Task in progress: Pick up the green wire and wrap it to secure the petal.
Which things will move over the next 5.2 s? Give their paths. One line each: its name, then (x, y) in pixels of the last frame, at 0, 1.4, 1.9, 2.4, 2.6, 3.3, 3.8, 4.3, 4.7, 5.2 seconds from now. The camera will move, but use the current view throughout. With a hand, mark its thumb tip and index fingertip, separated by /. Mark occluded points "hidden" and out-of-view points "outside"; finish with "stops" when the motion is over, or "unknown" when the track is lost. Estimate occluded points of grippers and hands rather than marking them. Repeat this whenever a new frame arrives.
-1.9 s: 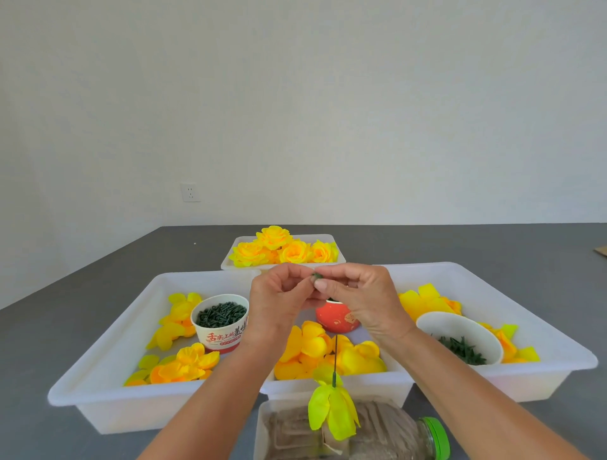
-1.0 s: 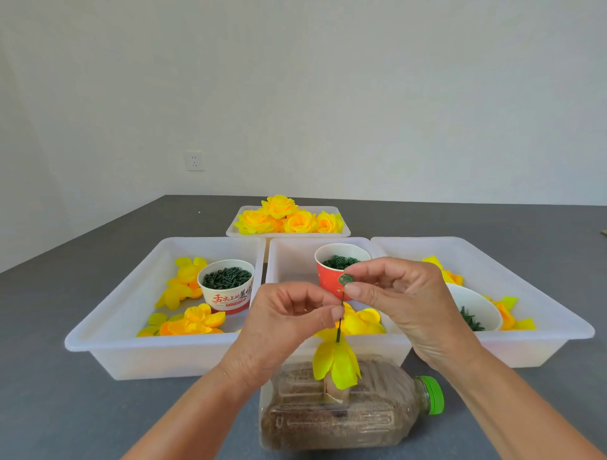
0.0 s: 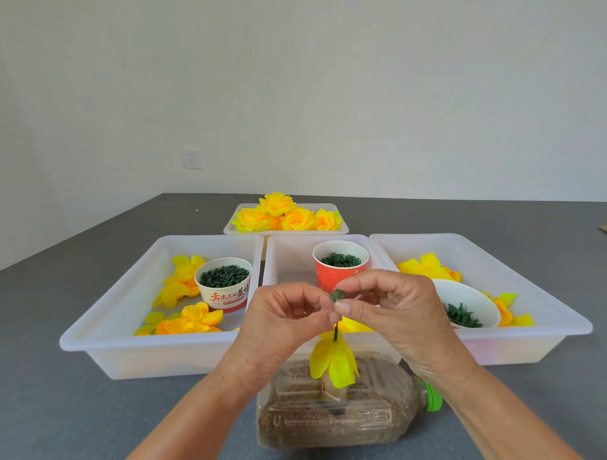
small green plastic flower cap: (338, 296) (339, 296) (338, 308) (338, 307) (336, 309) (335, 314) (333, 327) stops
left hand: (340, 323)/(340, 316) (339, 318)/(325, 302) (332, 321)/(325, 302) (331, 318)/(326, 301) (330, 312)/(327, 297) (328, 312)/(328, 302) (328, 318)/(330, 318) (334, 324)/(340, 314) (329, 327)/(332, 320) (337, 339)/(337, 326)
right hand: (337, 313)/(337, 294) (335, 308)/(336, 294) (330, 321)/(334, 303) (329, 319)/(334, 303) (329, 317)/(329, 300) (331, 327)/(330, 307) (330, 335)/(327, 324) (331, 333)/(326, 327) (336, 331)/(335, 329) (336, 345)/(339, 326)

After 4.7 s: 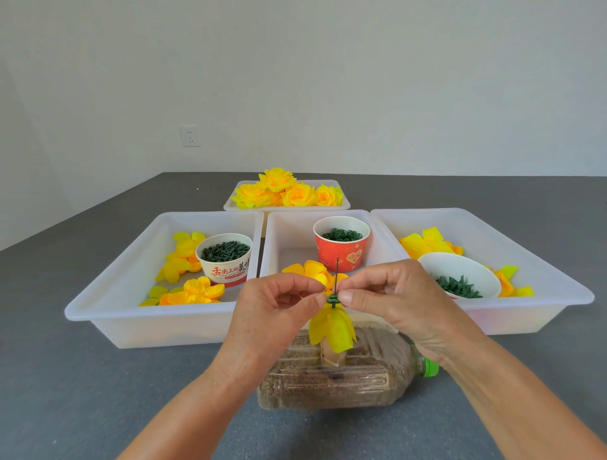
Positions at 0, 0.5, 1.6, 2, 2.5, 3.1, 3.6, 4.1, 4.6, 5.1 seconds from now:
small green plastic flower cap: (333, 299) (335, 298) (336, 294) (338, 283) (338, 287) (340, 260) (338, 259) (338, 265) (336, 280) (334, 304)
left hand: (327, 296)/(330, 289) (335, 307)/(335, 295) (336, 302)/(339, 284) (338, 291)/(342, 285) (341, 304)/(340, 301) (338, 302)/(333, 301) (338, 301)/(334, 301) (339, 299)/(336, 300) (332, 301)/(333, 288) (339, 298)/(340, 286)
right hand: (334, 299)/(333, 296) (335, 313)/(337, 294) (334, 309)/(334, 287) (334, 296)/(338, 276) (336, 301)/(338, 285) (334, 272)/(340, 249) (332, 271)/(336, 251) (332, 279)/(337, 258) (330, 291)/(333, 271) (333, 307)/(330, 291)

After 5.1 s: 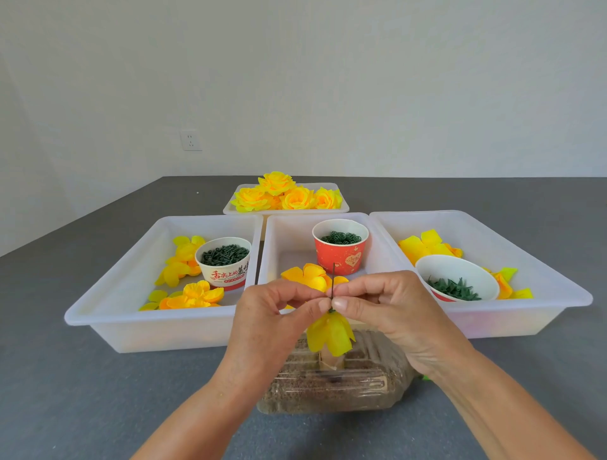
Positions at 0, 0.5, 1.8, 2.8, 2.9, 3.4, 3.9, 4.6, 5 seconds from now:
left hand: (336, 301)/(336, 290) (328, 301)/(331, 303) (320, 297)/(329, 294) (305, 290)/(312, 289) (308, 291)/(317, 291) (337, 313)/(340, 304) (343, 315)/(336, 323) (307, 266)/(308, 269) (311, 275)/(313, 282)
right hand: (329, 311)/(327, 295) (326, 312)/(327, 304) (336, 299)/(332, 303) (320, 314)/(322, 312) (319, 316)/(325, 317) (326, 321)/(325, 311) (328, 275)/(329, 274) (338, 288)/(352, 281) (340, 259)/(351, 258)

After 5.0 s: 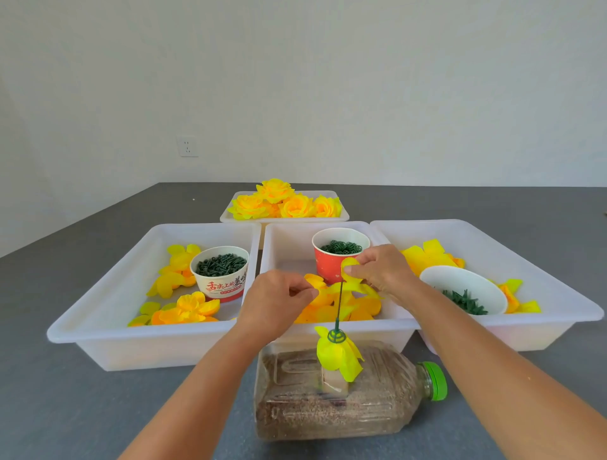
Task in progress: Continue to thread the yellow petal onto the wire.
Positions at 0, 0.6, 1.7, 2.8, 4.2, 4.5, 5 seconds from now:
yellow-green fabric petal layer: (352, 276) (339, 259) (336, 255) (336, 259) (336, 274) (337, 276) (342, 284)
left hand: (313, 287)/(315, 295) (325, 251)/(320, 255) (314, 252)/(318, 247) (322, 266)/(330, 251) (323, 279)/(331, 268) (322, 273)/(332, 267) (331, 280)/(344, 265)
right hand: (342, 270)/(353, 268) (348, 234)/(353, 243) (353, 245)/(343, 208) (342, 262)/(339, 268) (346, 285)/(342, 275) (343, 285)/(342, 275) (349, 275)/(345, 277)

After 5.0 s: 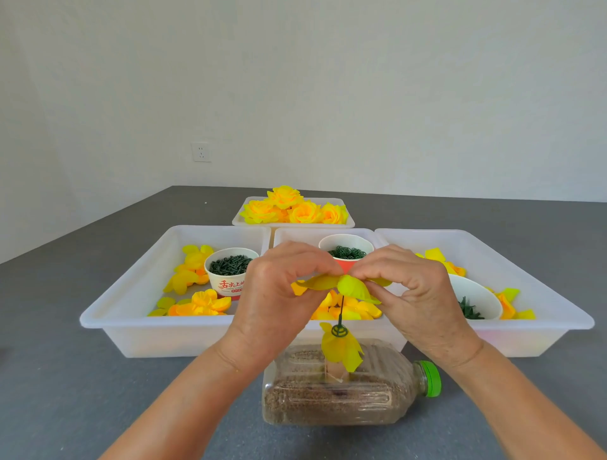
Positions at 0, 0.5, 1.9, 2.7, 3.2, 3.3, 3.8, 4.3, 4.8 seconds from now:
yellow-green fabric petal layer: (345, 284) (348, 288) (349, 286) (344, 283) (345, 272) (345, 273) (344, 276) (344, 286) (348, 313)
left hand: (336, 279)/(347, 266) (322, 272)/(329, 276) (325, 277)/(332, 276) (345, 280)/(345, 272) (356, 289)/(328, 263) (354, 288)/(328, 264) (351, 282)/(328, 263) (334, 281)/(337, 270) (316, 294)/(327, 289)
right hand: (352, 276)/(348, 277) (354, 272)/(350, 272) (349, 275)/(349, 275) (346, 280)/(344, 273) (348, 281)/(342, 276) (351, 281)/(342, 274) (349, 285)/(342, 276) (351, 281)/(352, 273) (354, 293)/(353, 300)

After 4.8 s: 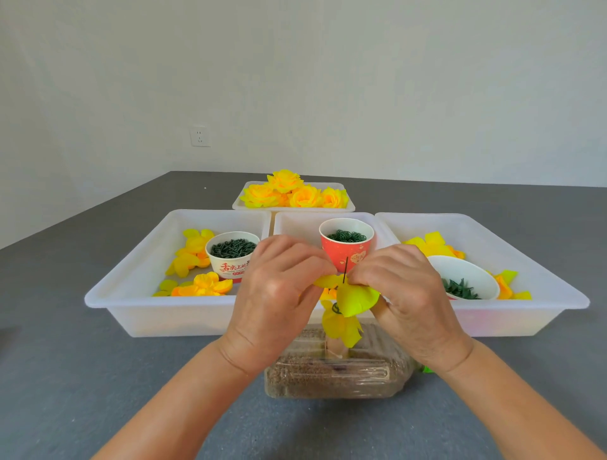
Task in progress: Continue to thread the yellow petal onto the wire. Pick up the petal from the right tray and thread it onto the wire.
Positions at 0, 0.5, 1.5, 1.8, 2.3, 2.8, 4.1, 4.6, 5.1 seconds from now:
yellow-green fabric petal layer: (348, 291) (341, 303) (342, 319) (339, 317) (340, 322) (348, 318) (340, 318) stops
yellow-green fabric petal layer: hidden hidden hidden hidden hidden hidden (335, 239) (309, 231) (330, 239)
left hand: (317, 273)/(328, 268) (316, 278)/(321, 286) (324, 304)/(328, 305) (342, 290)/(341, 288) (347, 308)/(340, 306) (347, 305)/(343, 303) (313, 227)/(298, 225) (296, 228)/(298, 229) (314, 216)/(321, 227)
right hand: (354, 272)/(353, 279) (358, 286)/(351, 291) (352, 318)/(345, 309) (337, 301)/(336, 299) (336, 309)/(338, 310) (350, 284)/(355, 284) (343, 245)/(343, 240) (364, 241)/(330, 209) (343, 231)/(332, 230)

